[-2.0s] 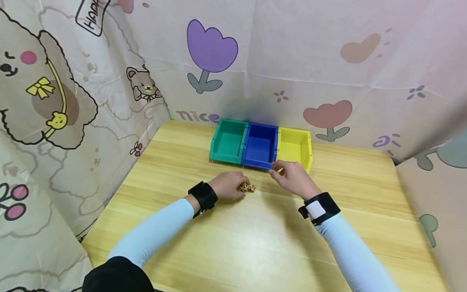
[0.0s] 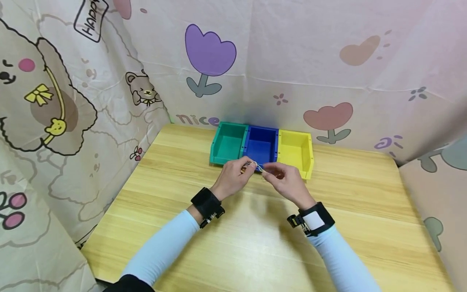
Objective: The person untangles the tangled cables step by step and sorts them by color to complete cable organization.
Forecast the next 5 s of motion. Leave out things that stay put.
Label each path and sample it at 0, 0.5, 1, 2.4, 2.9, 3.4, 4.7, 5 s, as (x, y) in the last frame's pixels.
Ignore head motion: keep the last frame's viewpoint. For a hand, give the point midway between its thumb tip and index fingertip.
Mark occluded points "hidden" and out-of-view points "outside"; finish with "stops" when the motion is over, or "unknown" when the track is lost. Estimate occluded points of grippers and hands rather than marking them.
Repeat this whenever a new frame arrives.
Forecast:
tangled bundle of thin colored wires: (249, 167) (251, 170) (252, 172) (255, 185) (257, 185) (258, 183) (254, 182) (212, 164)
thin yellow wire: hidden hidden hidden hidden hidden hidden (265, 187) (321, 168)
left hand: (259, 167) (261, 173) (260, 175) (259, 190) (260, 190) (267, 189) (250, 183) (208, 163)
right hand: (266, 172) (267, 175) (278, 182) (282, 197) (287, 201) (273, 185) (284, 201) (339, 181)

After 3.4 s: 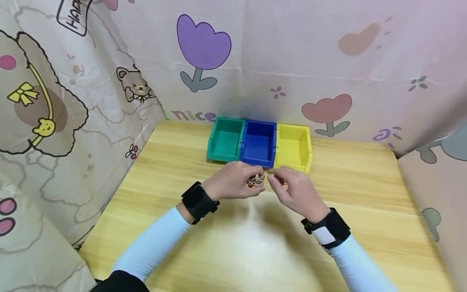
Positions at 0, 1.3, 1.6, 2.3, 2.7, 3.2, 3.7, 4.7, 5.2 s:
tangled bundle of thin colored wires: (256, 181) (252, 180) (208, 162) (235, 170) (243, 172) (245, 174) (247, 169) (246, 167) (250, 168)
thin yellow wire: hidden (264, 185) (320, 164) (299, 150) (290, 151) hidden hidden (285, 157) (285, 157)
left hand: (265, 186) (248, 181) (204, 161) (246, 174) (253, 177) (256, 179) (259, 175) (254, 172) (259, 169)
right hand: (272, 182) (284, 199) (339, 177) (319, 151) (301, 155) (288, 150) (264, 165) (267, 178) (262, 178)

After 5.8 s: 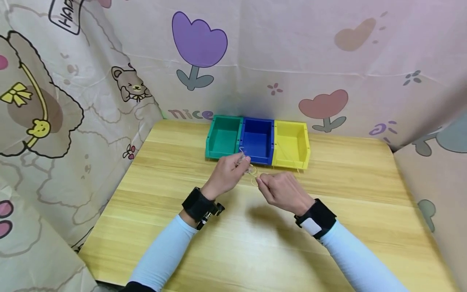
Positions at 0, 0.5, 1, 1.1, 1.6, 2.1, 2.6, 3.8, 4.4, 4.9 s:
tangled bundle of thin colored wires: (247, 165) (195, 151) (214, 158) (216, 160) (224, 165) (229, 165) (233, 166) (239, 173) (234, 171) (233, 173)
thin yellow wire: (257, 173) (309, 165) (301, 144) (300, 144) (296, 143) (293, 149) hidden hidden hidden hidden
thin yellow wire: hidden hidden hidden hidden hidden hidden hidden (251, 172) (264, 167) (275, 145)
left hand: (247, 167) (195, 152) (214, 159) (217, 161) (230, 166) (235, 167) (240, 169) (255, 177) (245, 174) (246, 176)
right hand: (268, 189) (324, 180) (313, 157) (311, 153) (302, 145) (302, 144) (284, 147) (256, 178) (286, 174) (299, 157)

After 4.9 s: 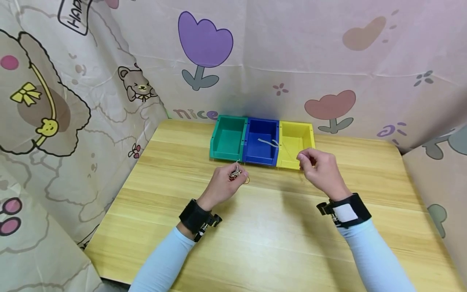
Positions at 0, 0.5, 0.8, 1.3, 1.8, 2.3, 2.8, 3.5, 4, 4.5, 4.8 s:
tangled bundle of thin colored wires: (237, 174) (238, 174) (238, 175) (240, 177) (242, 177) (246, 177) (244, 178) (240, 175) (236, 170) (229, 169) (229, 169)
thin yellow wire: (279, 146) (302, 139) (302, 141) (297, 150) hidden hidden hidden hidden hidden hidden hidden
thin white wire: hidden hidden hidden hidden hidden hidden hidden hidden (247, 175) (254, 164) (255, 162)
left hand: (250, 177) (250, 179) (252, 180) (253, 181) (257, 183) (259, 185) (260, 182) (245, 161) (245, 170) (233, 172) (234, 171)
right hand: (304, 159) (319, 148) (318, 148) (310, 152) (285, 153) (257, 174) (255, 180) (250, 178) (257, 176) (276, 172) (275, 170)

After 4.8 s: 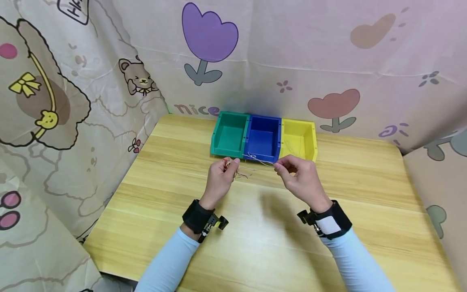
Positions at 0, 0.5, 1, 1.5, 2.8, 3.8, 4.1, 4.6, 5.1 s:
tangled bundle of thin colored wires: (232, 167) (230, 169) (227, 169) (224, 168) (225, 171) (231, 176) (234, 174) (233, 174) (214, 169)
thin white wire: (259, 160) (257, 154) (238, 136) (229, 133) (229, 147) stops
thin white wire: hidden hidden hidden hidden hidden hidden hidden (247, 182) (254, 156)
left hand: (238, 169) (237, 170) (236, 170) (234, 170) (233, 168) (234, 178) (243, 176) (239, 175) unknown
right hand: (279, 168) (276, 162) (252, 140) (237, 134) (236, 176) (264, 176) (256, 174) (260, 189) unknown

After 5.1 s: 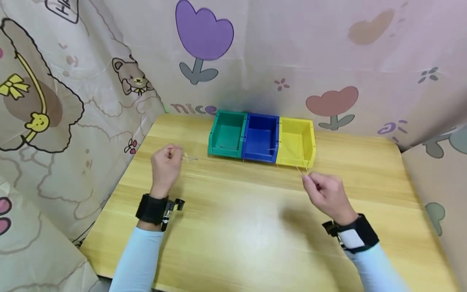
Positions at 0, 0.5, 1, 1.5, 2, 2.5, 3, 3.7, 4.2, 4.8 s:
tangled bundle of thin colored wires: (211, 170) (191, 164) (192, 178) (197, 179) (201, 181) (210, 179) (217, 178) (222, 175) (225, 176) (225, 180)
thin white wire: (251, 158) (258, 133) (234, 117) (226, 129) (230, 153) stops

